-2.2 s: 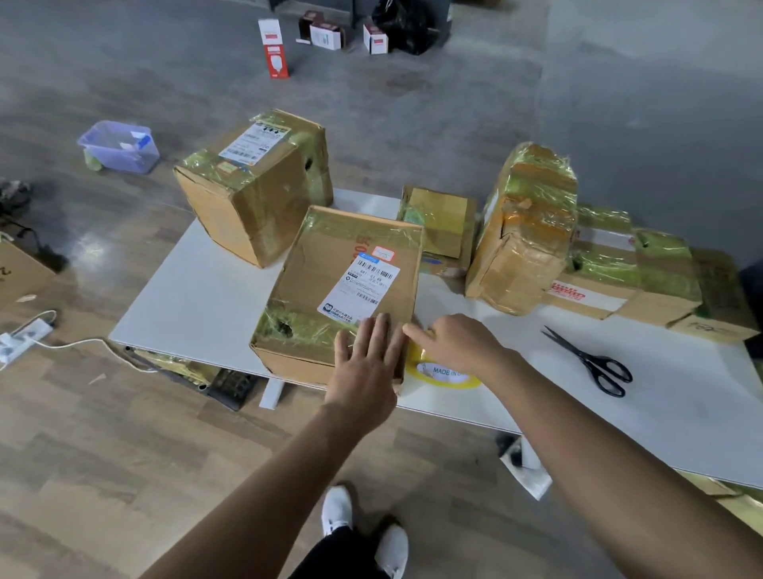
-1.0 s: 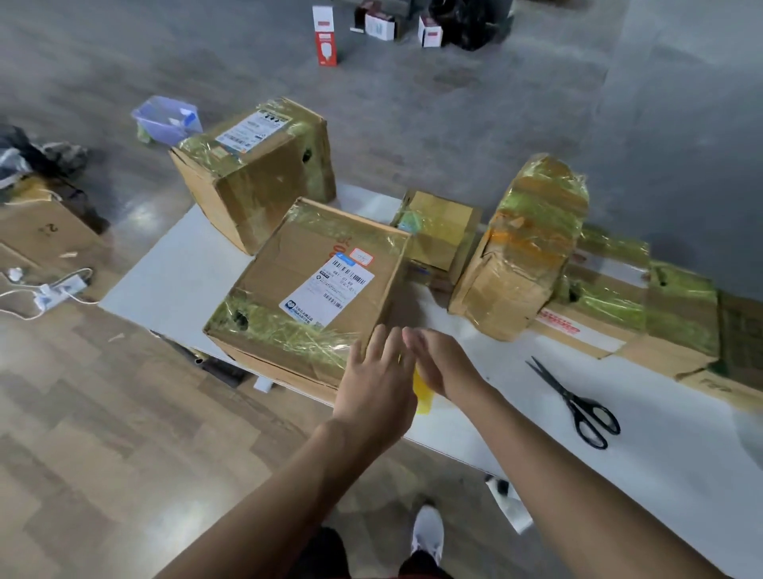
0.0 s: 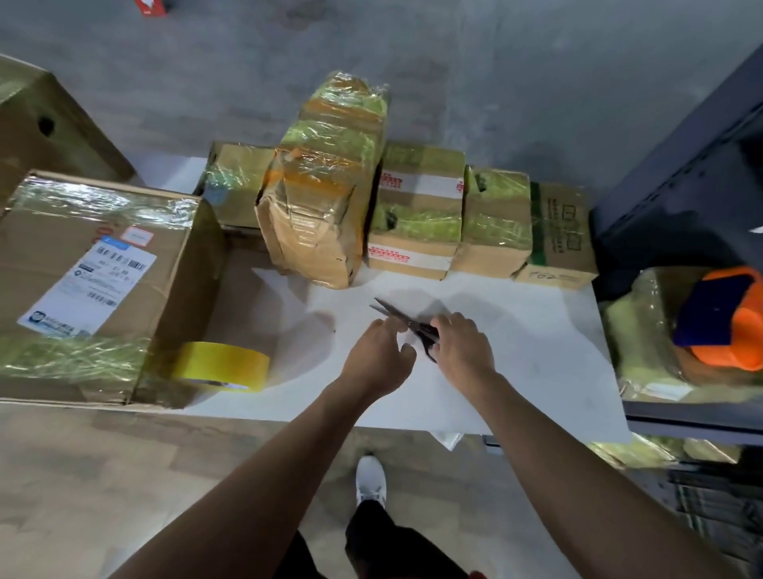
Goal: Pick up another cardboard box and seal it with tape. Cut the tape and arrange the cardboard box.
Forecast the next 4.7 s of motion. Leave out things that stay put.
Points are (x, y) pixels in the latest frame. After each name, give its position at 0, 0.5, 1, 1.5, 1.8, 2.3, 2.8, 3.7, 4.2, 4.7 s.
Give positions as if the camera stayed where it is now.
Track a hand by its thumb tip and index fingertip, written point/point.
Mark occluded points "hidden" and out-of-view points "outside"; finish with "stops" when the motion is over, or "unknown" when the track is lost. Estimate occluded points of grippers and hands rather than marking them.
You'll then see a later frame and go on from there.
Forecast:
yellow packing tape roll: (222, 367) (222, 367) (232, 365) (222, 367) (186, 395) (163, 411) (159, 411) (159, 413) (278, 355) (328, 351)
black-handled scissors: (416, 327) (351, 338) (234, 315) (221, 315) (211, 315) (168, 324) (140, 331) (163, 330) (315, 316) (366, 331)
left hand: (405, 342)/(402, 322) (311, 325)/(319, 313) (192, 368)/(207, 385) (181, 365)/(183, 370) (139, 391)/(144, 390) (124, 406)/(125, 408) (126, 406)/(120, 411) (133, 409)/(126, 401) (247, 356)/(256, 341) (289, 347)/(290, 354)
right hand: (434, 340)/(438, 322) (364, 350)/(357, 337) (245, 333)/(225, 317) (221, 342)/(206, 322) (220, 337)/(207, 321) (174, 336)/(164, 325) (151, 341)/(135, 337) (182, 337)/(169, 331) (320, 340)/(331, 319) (378, 346)/(388, 330)

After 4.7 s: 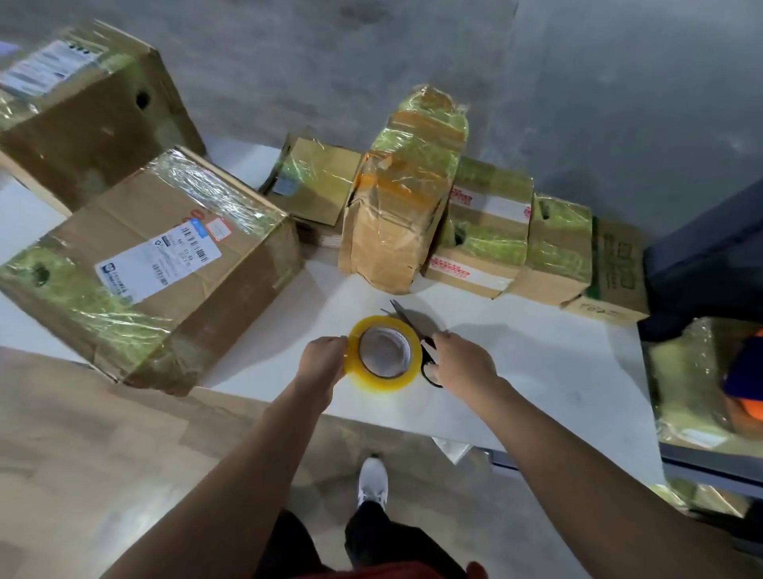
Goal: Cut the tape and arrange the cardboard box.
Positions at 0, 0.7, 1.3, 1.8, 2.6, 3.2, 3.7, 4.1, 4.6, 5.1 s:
cardboard box with shipping label and red print: (153, 269) (153, 269) (153, 269) (179, 260) (173, 262) (145, 264) (132, 257) (137, 260) (133, 247) (93, 231)
left hand: (349, 345)/(349, 352) (344, 311)/(332, 319) (174, 259)/(187, 271) (156, 300)/(170, 289) (195, 286)/(190, 288) (197, 305)/(198, 292) (151, 291)/(157, 258) (153, 294)/(158, 268) (125, 271)/(109, 252) (89, 231)/(125, 234)
right hand: (430, 355)/(439, 340) (375, 306)/(379, 297) (183, 292)/(210, 327) (212, 287)/(259, 291) (205, 306)/(234, 287) (192, 309)/(217, 279) (173, 294)/(190, 298) (197, 303)/(199, 310) (164, 246)/(171, 267) (102, 225)/(139, 217)

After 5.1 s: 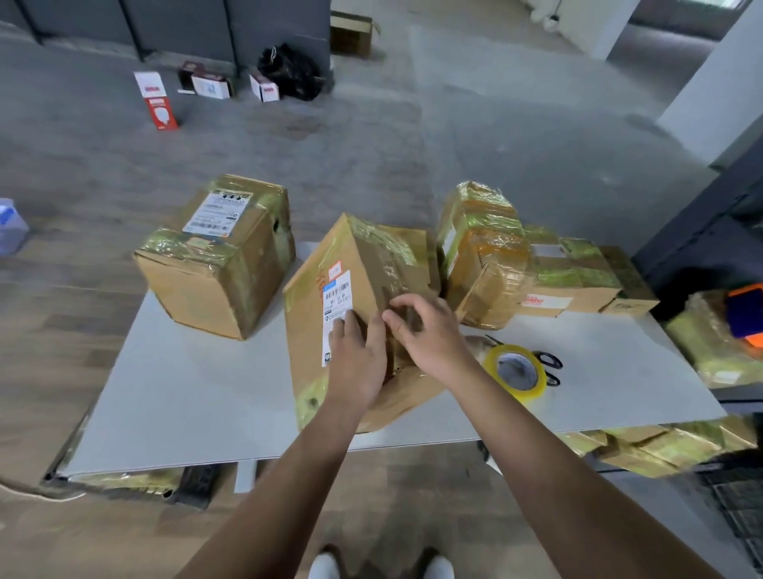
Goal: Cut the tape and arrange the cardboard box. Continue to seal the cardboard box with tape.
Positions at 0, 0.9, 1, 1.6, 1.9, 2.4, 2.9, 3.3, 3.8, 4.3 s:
cardboard box with shipping label and red print: (361, 320) (357, 320) (356, 321) (362, 338) (367, 329) (341, 327) (343, 338) (353, 355) stops
left hand: (374, 318)/(374, 319) (377, 330)/(346, 313) (376, 333)/(345, 313) (337, 354)/(333, 344) (332, 356)/(318, 332) (365, 345)/(329, 339) (311, 351)/(313, 330) (307, 369)/(300, 368) (396, 358)/(402, 323) (493, 344)/(491, 329)
right hand: (384, 312)/(388, 303) (390, 328)/(401, 328) (385, 332)/(398, 324) (408, 321)/(405, 319) (402, 314)/(400, 302) (375, 330)/(383, 325) (392, 350)/(403, 350) (398, 356)/(415, 357) (447, 351)/(454, 381) (525, 354)/(536, 353)

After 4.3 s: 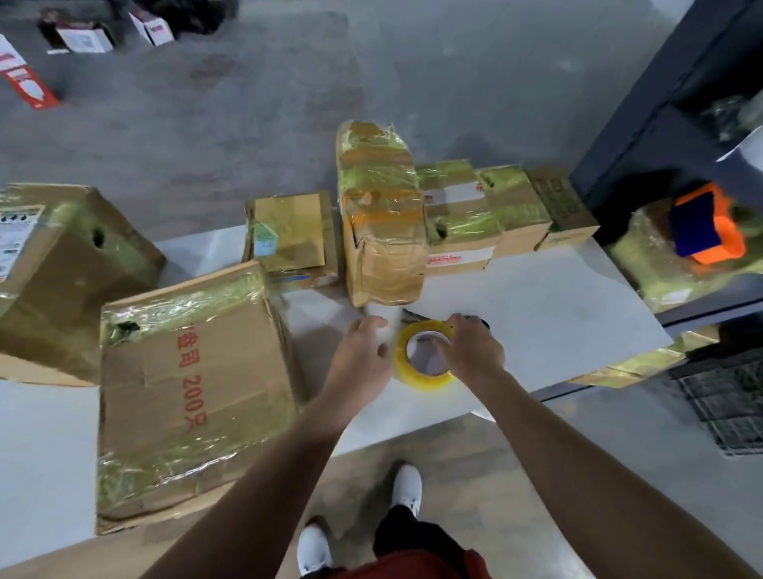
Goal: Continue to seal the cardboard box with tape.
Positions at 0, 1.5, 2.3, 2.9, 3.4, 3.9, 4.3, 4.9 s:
cardboard box with shipping label and red print: (197, 392) (226, 389) (253, 401) stops
yellow packing tape roll: (427, 355) (256, 336) (192, 367) (190, 381) (157, 348) (135, 326) stops
left hand: (380, 342)/(382, 319) (150, 370)/(122, 353) (100, 361)/(122, 356) (115, 367)/(116, 379) (112, 359)/(113, 371) (73, 361)/(63, 367) (73, 343)/(51, 371) (103, 356)/(100, 369)
right hand: (435, 333)/(452, 325) (244, 301)/(257, 281) (198, 326)/(196, 332) (180, 336)/(192, 341) (129, 281)/(167, 327) (94, 266)/(143, 298) (105, 285)/(146, 296) (95, 288)/(130, 297)

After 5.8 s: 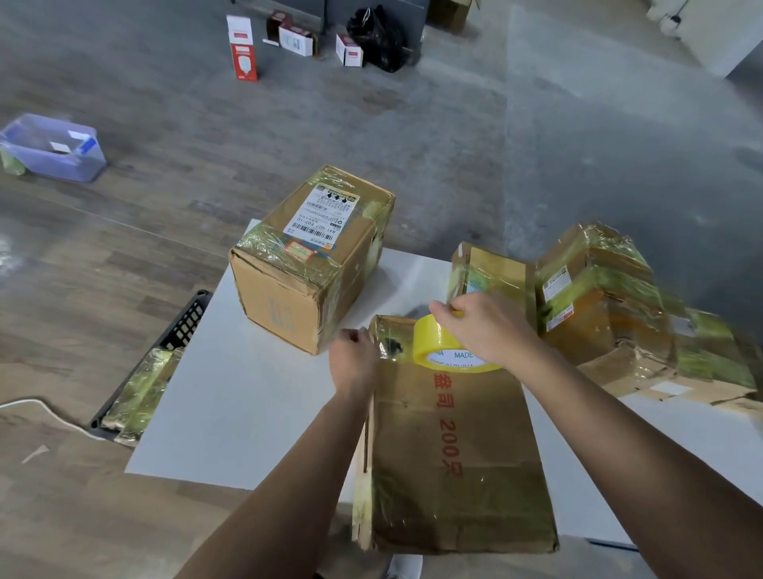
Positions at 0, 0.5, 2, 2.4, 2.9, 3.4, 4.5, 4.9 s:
cardboard box with shipping label and red print: (453, 433) (446, 432) (447, 433) (434, 427) (434, 427) (424, 425) (455, 420) (458, 415)
yellow packing tape roll: (457, 344) (469, 341) (542, 342) (552, 345) (558, 366) (551, 372) (573, 344) (545, 313)
left hand: (364, 329)/(368, 342) (381, 329)/(368, 336) (476, 369)/(434, 319) (496, 371)/(448, 319) (501, 371)/(448, 324) (536, 390)/(506, 337) (510, 367)/(499, 316) (469, 337)/(473, 284)
right hand: (434, 299)/(473, 324) (451, 305)/(494, 323) (510, 306)/(563, 317) (515, 307)/(566, 319) (513, 339)/(560, 349) (510, 343)/(549, 356) (551, 297)/(589, 324) (539, 269)/(528, 277)

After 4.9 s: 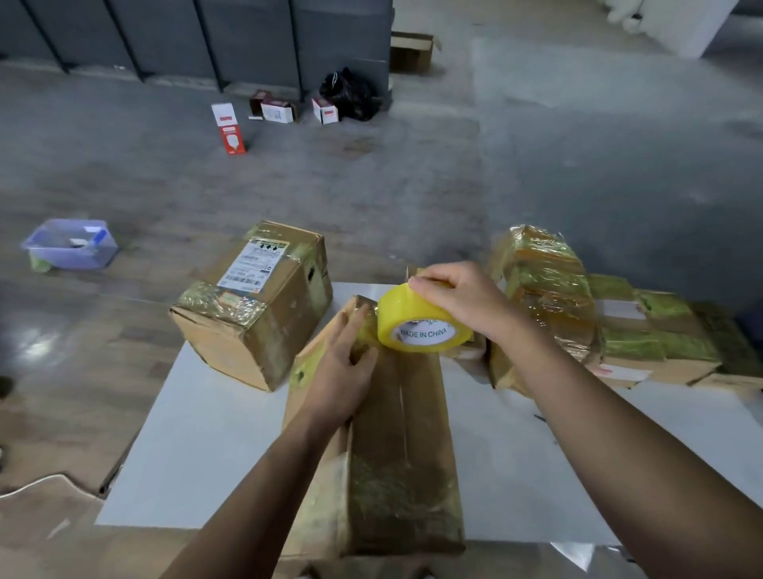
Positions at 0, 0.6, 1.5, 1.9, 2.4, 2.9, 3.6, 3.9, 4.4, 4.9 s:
cardboard box with shipping label and red print: (376, 427) (367, 427) (346, 433) (340, 434) (338, 432) (336, 433) (321, 432) (323, 436) (384, 465) (388, 483)
yellow packing tape roll: (423, 319) (411, 319) (408, 328) (449, 351) (440, 370) (438, 370) (436, 365) (418, 349) (368, 354) (369, 371)
left hand: (367, 352)/(366, 304) (337, 354)/(340, 308) (379, 357)/(350, 299) (372, 360)/(353, 306) (382, 361)/(379, 317) (338, 353)/(291, 322) (379, 372)/(358, 322) (365, 367)/(344, 323) (324, 403)/(334, 355) (344, 413)/(341, 360)
right hand: (408, 281)/(404, 289) (393, 278)/(428, 306) (381, 287)/(407, 296) (414, 313)/(452, 326) (386, 338)/(437, 347) (384, 340)/(434, 340) (402, 320)/(440, 346) (389, 311)/(434, 322) (342, 318)/(356, 332) (354, 332)/(389, 353)

